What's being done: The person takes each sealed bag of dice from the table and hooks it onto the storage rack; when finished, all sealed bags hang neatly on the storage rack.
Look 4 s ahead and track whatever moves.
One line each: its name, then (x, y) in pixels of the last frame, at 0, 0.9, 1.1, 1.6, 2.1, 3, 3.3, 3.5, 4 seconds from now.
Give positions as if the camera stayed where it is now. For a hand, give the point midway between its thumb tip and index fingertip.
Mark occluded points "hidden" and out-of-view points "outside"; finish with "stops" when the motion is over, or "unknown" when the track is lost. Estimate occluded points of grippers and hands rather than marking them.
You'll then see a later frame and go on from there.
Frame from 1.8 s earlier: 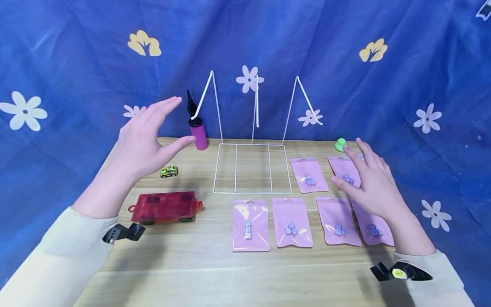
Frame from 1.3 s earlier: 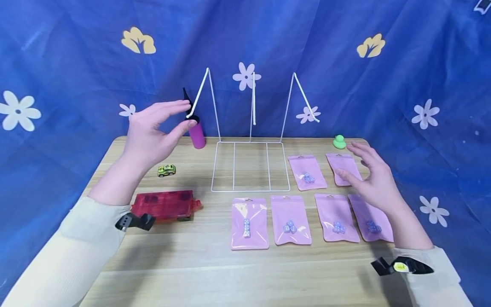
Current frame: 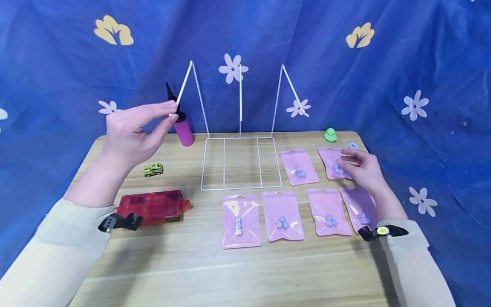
pink sealed bag of dice: (334, 163) (334, 163) (334, 163) (332, 165) (335, 161) (338, 151) (338, 149) (338, 148) (335, 151)
right hand: (329, 155) (334, 156) (334, 158) (333, 162) (335, 161) (339, 155) stops

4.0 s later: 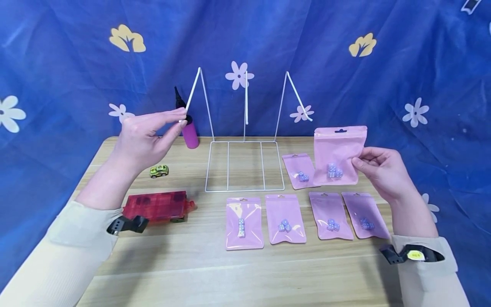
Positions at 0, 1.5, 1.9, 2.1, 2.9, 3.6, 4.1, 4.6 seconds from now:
pink sealed bag of dice: (338, 156) (305, 144) (301, 138) (300, 135) (294, 121) (291, 116) (292, 113) (293, 112)
right hand: (340, 160) (306, 149) (302, 142) (300, 138) (293, 126) (290, 121) (291, 121) (303, 142)

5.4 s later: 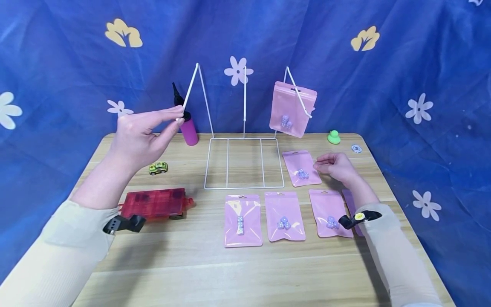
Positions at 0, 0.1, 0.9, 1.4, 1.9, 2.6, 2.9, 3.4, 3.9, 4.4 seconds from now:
pink sealed bag of dice: (302, 168) (302, 168) (302, 168) (305, 166) (309, 162) (303, 165) (298, 163) (284, 159) (256, 154) (243, 151)
right hand: (304, 164) (302, 166) (302, 166) (306, 165) (310, 164) (304, 167) (300, 166) (289, 162) (266, 157) (253, 156)

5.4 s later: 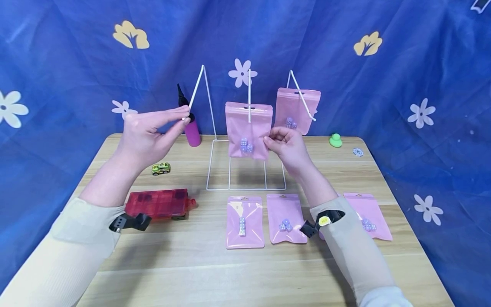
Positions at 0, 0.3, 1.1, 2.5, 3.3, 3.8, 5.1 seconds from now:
pink sealed bag of dice: (249, 130) (248, 121) (249, 113) stops
right hand: (251, 138) (250, 129) (250, 120) (299, 163) (349, 186) (364, 197) (366, 216)

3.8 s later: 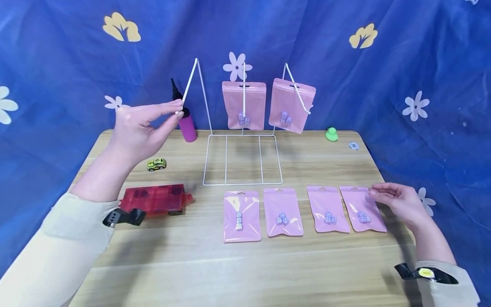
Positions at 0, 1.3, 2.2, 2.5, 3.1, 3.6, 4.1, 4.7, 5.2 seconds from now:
pink sealed bag of dice: (363, 209) (360, 210) (371, 191) (373, 179) (356, 161) (316, 149) (250, 145) (187, 143) (173, 140)
left hand: (168, 110) (168, 110) (166, 109) (167, 108) (166, 106) (160, 108) (141, 110) (119, 117) (116, 120)
right hand: (359, 191) (361, 210) (370, 191) (374, 179) (357, 161) (321, 148) (267, 143) (209, 143) (190, 140)

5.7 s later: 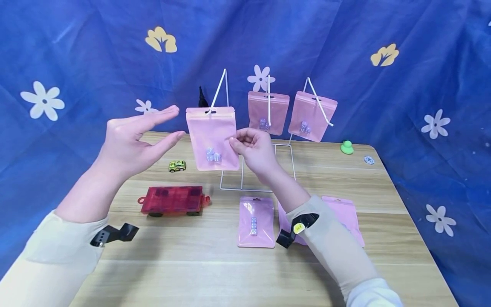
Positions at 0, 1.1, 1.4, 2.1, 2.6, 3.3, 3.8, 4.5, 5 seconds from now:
pink sealed bag of dice: (213, 139) (220, 119) (221, 116) stops
left hand: (165, 122) (202, 115) stops
right hand: (216, 140) (222, 120) (222, 117) (228, 123) (248, 146) (301, 164) (333, 178) (351, 206) (344, 215)

